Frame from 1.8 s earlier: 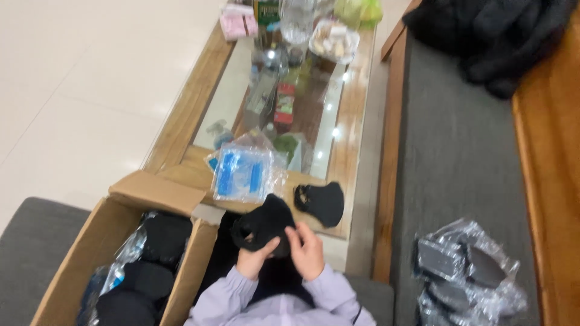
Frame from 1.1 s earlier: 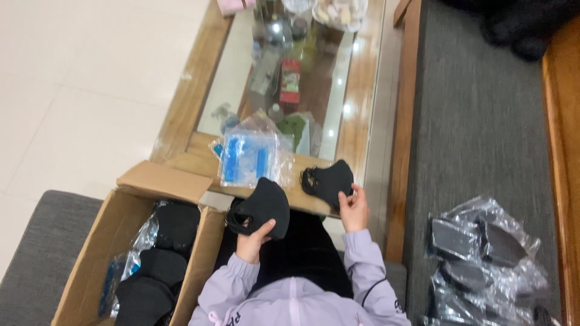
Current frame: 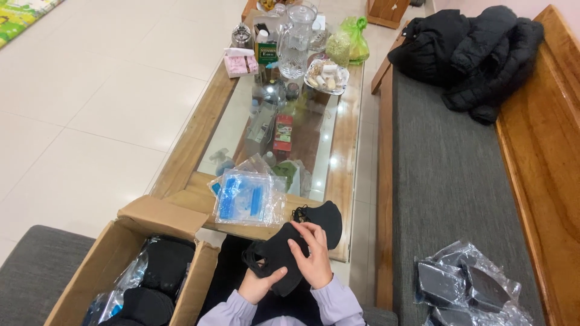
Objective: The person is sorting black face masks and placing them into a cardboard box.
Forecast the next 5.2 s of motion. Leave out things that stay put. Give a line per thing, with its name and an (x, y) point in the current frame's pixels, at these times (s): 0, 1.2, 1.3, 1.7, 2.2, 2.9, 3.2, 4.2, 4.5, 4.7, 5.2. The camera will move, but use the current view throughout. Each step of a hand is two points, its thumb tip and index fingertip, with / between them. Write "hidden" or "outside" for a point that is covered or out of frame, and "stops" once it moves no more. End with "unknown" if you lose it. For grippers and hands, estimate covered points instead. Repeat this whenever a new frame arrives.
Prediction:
stack of black face masks: (275, 260) (250, 245) (252, 247) (257, 248) (258, 248) (273, 257) (273, 261) (274, 267) (262, 258) (258, 252) (248, 246)
black face mask: (278, 256) (321, 219) (320, 221) (321, 221) (319, 220) (324, 222) (324, 222) (324, 222) (324, 222) (324, 222) hidden
black face mask: hidden hidden hidden hidden hidden (276, 254) (276, 259) (276, 264) (266, 249) (262, 243) (321, 221)
left hand: (285, 268)/(281, 251) (267, 254)/(251, 246) (268, 253)/(253, 245) (267, 257)/(256, 244) (267, 257)/(257, 245) (280, 267)/(275, 253) (279, 270)/(277, 258) (281, 275)/(280, 266) (272, 264)/(270, 256) (272, 261)/(266, 248) (265, 258)/(249, 248)
right hand: (291, 240)/(292, 222) (326, 238)/(329, 234) (328, 238)/(336, 233) (329, 238)/(345, 223) (319, 237)/(329, 219) (289, 243)/(292, 226) (290, 244)/(290, 236) (293, 242)/(291, 243) (281, 257)/(283, 246) (281, 258)/(279, 252) (328, 237)/(331, 233)

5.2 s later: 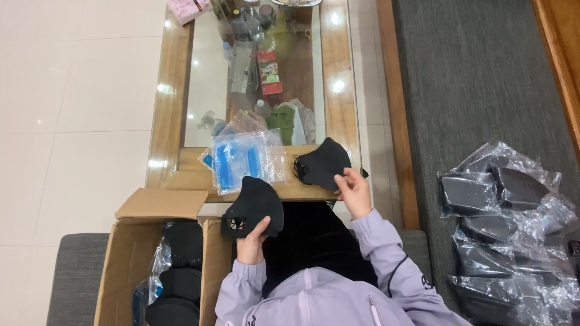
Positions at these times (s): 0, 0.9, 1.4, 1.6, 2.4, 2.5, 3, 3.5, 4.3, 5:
stack of black face masks: (256, 209) (272, 207) (283, 213) (287, 219) (273, 214) (267, 218) (260, 211) (263, 211) (282, 217) (281, 223)
black face mask: hidden hidden (283, 213) (287, 218) (270, 209) (276, 206) (323, 167) stops
left hand: (274, 217)/(258, 210) (284, 220)/(275, 206) (293, 223)/(288, 209) (298, 227)/(292, 211) (285, 222)/(277, 208) (282, 222)/(274, 208) (271, 221)/(256, 206) (275, 221)/(263, 208) (292, 228)/(287, 214) (292, 227)/(289, 216)
right hand: (336, 178)/(339, 174) (312, 186)/(314, 170) (296, 203)/(297, 177) (299, 198)/(295, 182) (295, 207)/(296, 208) (302, 200)/(309, 204) (338, 175)/(344, 167) (338, 175)/(344, 161) (292, 207)/(291, 183) (292, 205)/(294, 199)

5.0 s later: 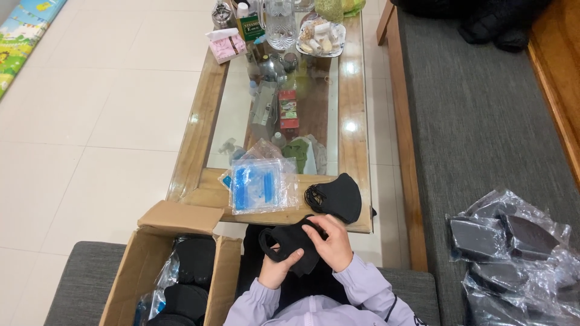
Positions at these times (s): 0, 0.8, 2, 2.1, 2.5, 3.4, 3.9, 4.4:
stack of black face masks: (292, 245) (274, 232) (273, 231) (273, 232) (277, 232) (296, 244) (281, 235) (268, 233)
black face mask: (295, 239) (317, 203) (334, 195) (334, 196) (331, 196) (335, 197) (335, 197) hidden
black face mask: hidden hidden hidden hidden hidden (297, 241) (276, 230) (327, 196)
left hand: (302, 250)/(299, 240) (285, 243)/(274, 229) (283, 241)/(273, 229) (284, 241)/(274, 228) (287, 241)/(279, 228) (303, 250)/(302, 240) (293, 242)/(288, 234) (282, 241)/(270, 231)
right hand: (305, 228)/(306, 221) (326, 212)/(332, 210) (350, 202)/(357, 189) (351, 203)/(358, 190) (341, 203)/(349, 191) (307, 223)/(311, 224) (301, 240)/(300, 234) (337, 210)/(340, 206)

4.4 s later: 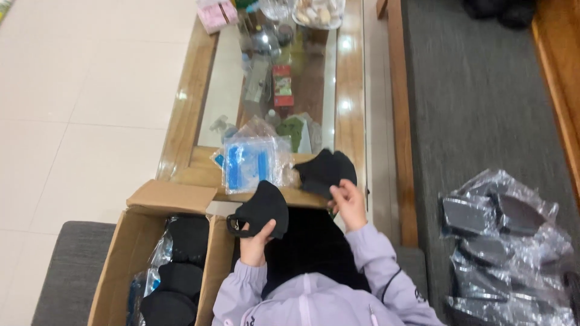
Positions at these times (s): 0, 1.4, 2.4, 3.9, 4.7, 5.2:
stack of black face masks: (262, 211) (286, 220) (271, 217) (270, 213) (277, 213) (285, 220)
black face mask: (322, 174) (334, 174) (334, 174) hidden hidden hidden
black face mask: hidden (288, 218) (266, 211) (331, 174) (328, 172) (333, 175)
left hand: (277, 219)/(264, 209) (295, 229)/(293, 215) (284, 223)/(279, 212) (281, 222)/(272, 210) (286, 221)/(280, 209) (294, 230)/(291, 213)
right hand: (332, 189)/(335, 184) (301, 206)/(302, 185) (293, 220)/(294, 214) (344, 185)/(357, 170) (338, 186)/(347, 172) (300, 213)/(301, 186)

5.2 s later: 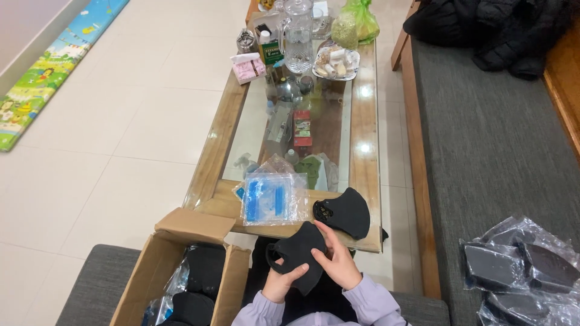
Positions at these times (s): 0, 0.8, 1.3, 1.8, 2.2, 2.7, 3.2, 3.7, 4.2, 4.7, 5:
stack of black face masks: (298, 255) (296, 259) (288, 251) (277, 246) (282, 247) (287, 250) (301, 256) (307, 265) (291, 249) (283, 249) (280, 249)
black face mask: (300, 253) (296, 253) (291, 244) (344, 209) (345, 211) (341, 211) (347, 212) (347, 212) (347, 212) hidden hidden
black face mask: hidden hidden hidden hidden hidden hidden (303, 254) (309, 261) (291, 242) (331, 221) (344, 212)
left hand: (307, 266)/(304, 249) (307, 266)/(304, 255) (301, 264)/(293, 248) (289, 259)/(279, 245) (294, 259)/(285, 246) (299, 260)/(292, 246) (310, 265)/(308, 252) (316, 271)/(315, 261) (305, 257)/(301, 246) (294, 261)/(286, 248) (291, 258)/(283, 247)
right hand: (313, 248)/(314, 222) (313, 248)/(315, 242) (313, 249)/(313, 240) (357, 222)/(363, 214) (357, 223)/(368, 208) (351, 222)/(357, 209) (317, 247)/(317, 223) (325, 241)/(321, 240) (311, 254)/(312, 250) (338, 231)/(344, 234) (357, 219)/(365, 212)

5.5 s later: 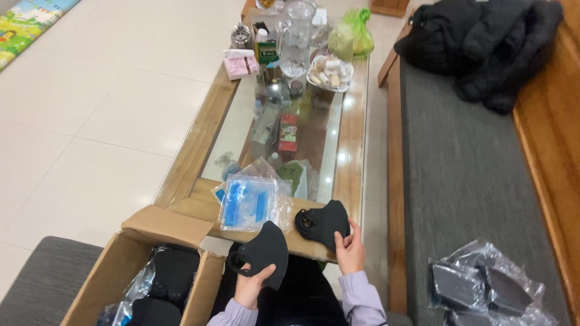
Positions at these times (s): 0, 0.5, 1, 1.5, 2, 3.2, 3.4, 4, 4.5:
stack of black face masks: (263, 254) (273, 258) (279, 270) (272, 271) (268, 267) stops
black face mask: hidden hidden (280, 268) (273, 269) (266, 262) (323, 227) (323, 227) (322, 226) (322, 232)
left hand: (273, 266)/(266, 254) (281, 269)/(278, 256) (287, 279)/(285, 265) (281, 274)/(282, 264) (278, 269)/(276, 255) (272, 274)/(270, 260) stops
right hand: (338, 234)/(347, 220) (335, 232)/(341, 220) (295, 266)/(300, 247) (291, 271)/(294, 248) (283, 270)/(285, 267) (337, 234)/(346, 225) (337, 235)/(351, 222) (336, 233)/(348, 221) (304, 252)/(304, 241)

